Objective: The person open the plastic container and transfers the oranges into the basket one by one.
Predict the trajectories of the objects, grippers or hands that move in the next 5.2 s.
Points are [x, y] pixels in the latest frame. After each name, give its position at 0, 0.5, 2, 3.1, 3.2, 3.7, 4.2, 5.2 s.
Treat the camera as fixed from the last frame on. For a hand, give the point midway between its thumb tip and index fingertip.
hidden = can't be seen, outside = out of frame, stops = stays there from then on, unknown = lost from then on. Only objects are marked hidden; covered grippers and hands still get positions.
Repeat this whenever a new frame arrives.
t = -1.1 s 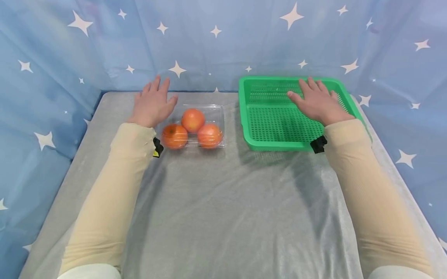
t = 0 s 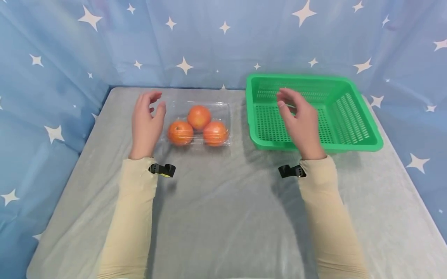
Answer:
left hand: [166, 97] [161, 115] [176, 126] [181, 130] stops
right hand: [285, 95] [271, 104] [234, 129] stops

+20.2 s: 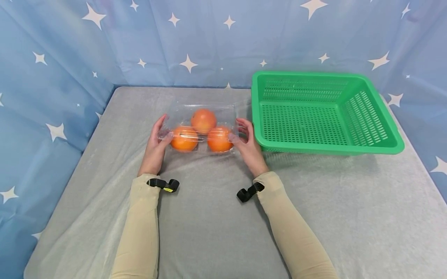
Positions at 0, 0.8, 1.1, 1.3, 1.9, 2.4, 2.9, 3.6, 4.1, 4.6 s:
clear plastic clamshell container: [203, 129] [201, 135] [201, 137] [198, 138] stops
left hand: [175, 124] [174, 123] [172, 123] [170, 123] [166, 124] stops
right hand: [239, 127] [240, 126] [239, 125] [238, 125] [235, 125] [236, 122] [236, 118] stops

